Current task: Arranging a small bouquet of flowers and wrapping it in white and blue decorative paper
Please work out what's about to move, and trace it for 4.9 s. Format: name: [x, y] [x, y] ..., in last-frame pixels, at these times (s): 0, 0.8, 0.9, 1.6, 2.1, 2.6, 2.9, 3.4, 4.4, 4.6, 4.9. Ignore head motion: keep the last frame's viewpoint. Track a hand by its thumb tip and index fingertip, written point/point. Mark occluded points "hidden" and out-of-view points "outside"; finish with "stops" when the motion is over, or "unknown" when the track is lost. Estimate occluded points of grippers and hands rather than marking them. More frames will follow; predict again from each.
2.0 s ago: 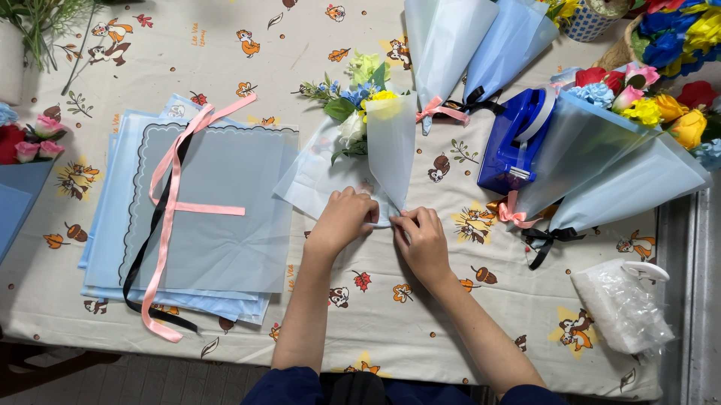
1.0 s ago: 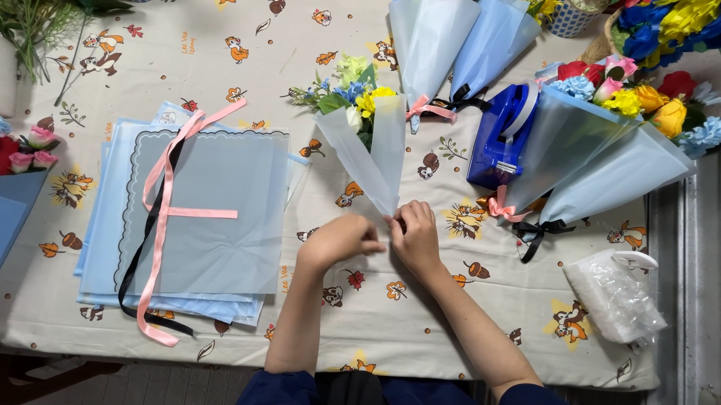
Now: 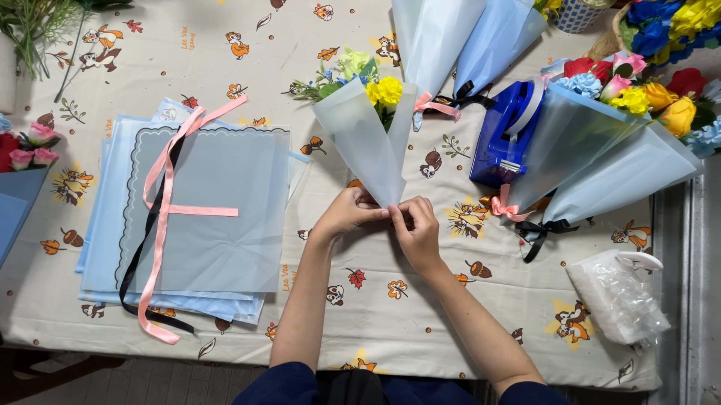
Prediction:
left hand: [392, 218]/[390, 196] [395, 215]/[390, 195] [398, 217]/[393, 196] [364, 188]/[366, 192] [341, 134]/[321, 103] [357, 120]/[352, 119] [362, 117]/[341, 110] [412, 198]/[394, 184] [408, 205]/[412, 202] stops
right hand: [392, 205]/[397, 218] [398, 201]/[402, 196] [400, 199]/[404, 196] [408, 200]/[411, 199] [399, 208]/[402, 210] [404, 206]/[406, 209] [406, 205]/[408, 207] [412, 199]/[413, 199] [416, 192]/[418, 194] [418, 191]/[419, 192] [424, 187]/[426, 190]

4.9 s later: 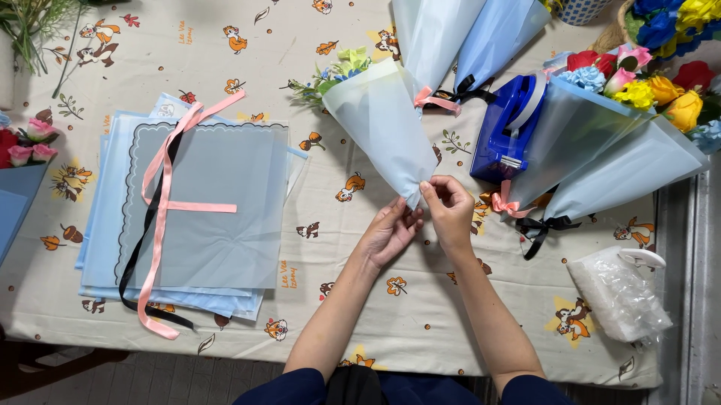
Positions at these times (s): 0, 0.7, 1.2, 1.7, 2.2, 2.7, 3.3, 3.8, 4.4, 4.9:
small yellow and blue flower bouquet in translucent pale blue paper: [373, 120] [371, 121] [369, 122] [372, 121] [375, 123] [376, 122] [355, 129] [354, 129] [356, 128] [366, 122]
left hand: [406, 200]/[413, 197] [406, 198]/[414, 198] [411, 198]/[414, 199] [410, 198]/[414, 199] [337, 162]/[335, 153] [323, 129]/[325, 124] [273, 108]/[284, 107] [326, 119]/[307, 115] [328, 120]/[326, 127] [301, 104]/[305, 105]
right hand: [422, 183]/[425, 185] [417, 188]/[415, 186] [413, 206]/[423, 181] [418, 205]/[424, 184] [427, 196]/[430, 180] [425, 196]/[428, 180] [411, 201]/[409, 190] [412, 203]/[409, 192] [418, 200]/[417, 188] [424, 192]/[431, 177]

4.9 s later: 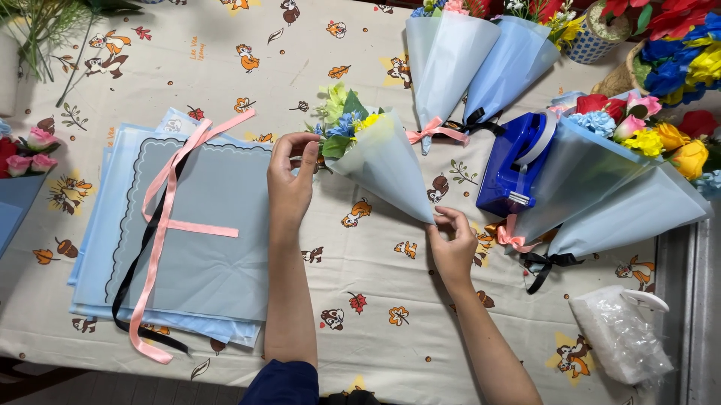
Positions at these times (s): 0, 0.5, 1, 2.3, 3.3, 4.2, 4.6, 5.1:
small yellow and blue flower bouquet in translucent pale blue paper: [376, 156] [388, 148] [367, 163] [371, 188] [382, 172] stops
left hand: [315, 141]/[318, 139] [331, 174]/[336, 177] [316, 183]/[332, 185] [374, 241]/[380, 239] [402, 237]/[395, 235] stops
right hand: [430, 225]/[437, 211] [435, 224]/[445, 206] [389, 244]/[397, 226] [399, 241]/[431, 221] [415, 230]/[436, 223] [424, 242]/[405, 224] [430, 228]/[413, 204] [411, 259]/[397, 239]

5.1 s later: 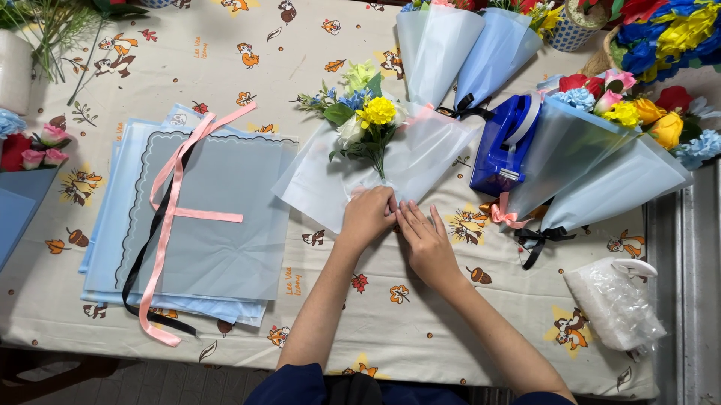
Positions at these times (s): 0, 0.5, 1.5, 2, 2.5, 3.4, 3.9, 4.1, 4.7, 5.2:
left hand: [397, 214]/[390, 211] [397, 215]/[390, 213] [397, 217]/[389, 213] [398, 216]/[389, 213] [398, 216]/[389, 212] [399, 217]/[390, 213] [395, 218]/[390, 213] [383, 224]/[385, 211] [371, 230]/[374, 222] [371, 229]/[373, 225]
right hand: [409, 232]/[395, 213] [420, 224]/[405, 200] [443, 186]/[454, 148] [439, 176]/[452, 135] [410, 213]/[401, 205] [423, 210]/[411, 191] [402, 229]/[391, 228] [397, 230]/[390, 223] [391, 228]/[392, 221] [388, 226]/[391, 223]

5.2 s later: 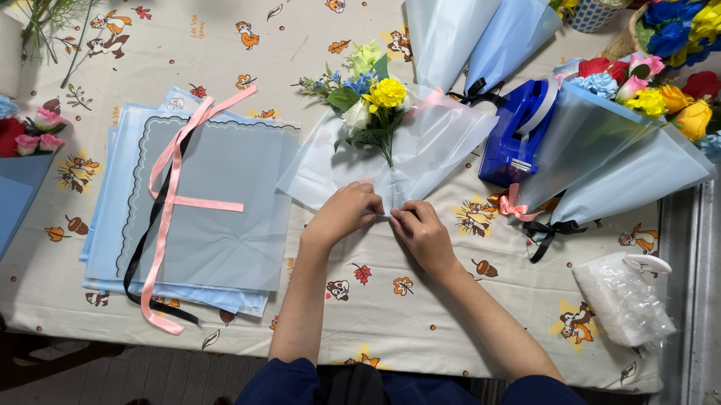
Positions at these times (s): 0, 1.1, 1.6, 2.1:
left hand: [375, 219]/[378, 215] [390, 177]/[390, 197] [396, 176]/[394, 193] [388, 191]/[386, 191]
right hand: [394, 217]/[397, 213] [395, 216]/[401, 199] [394, 217]/[398, 202] [394, 216]/[397, 208]

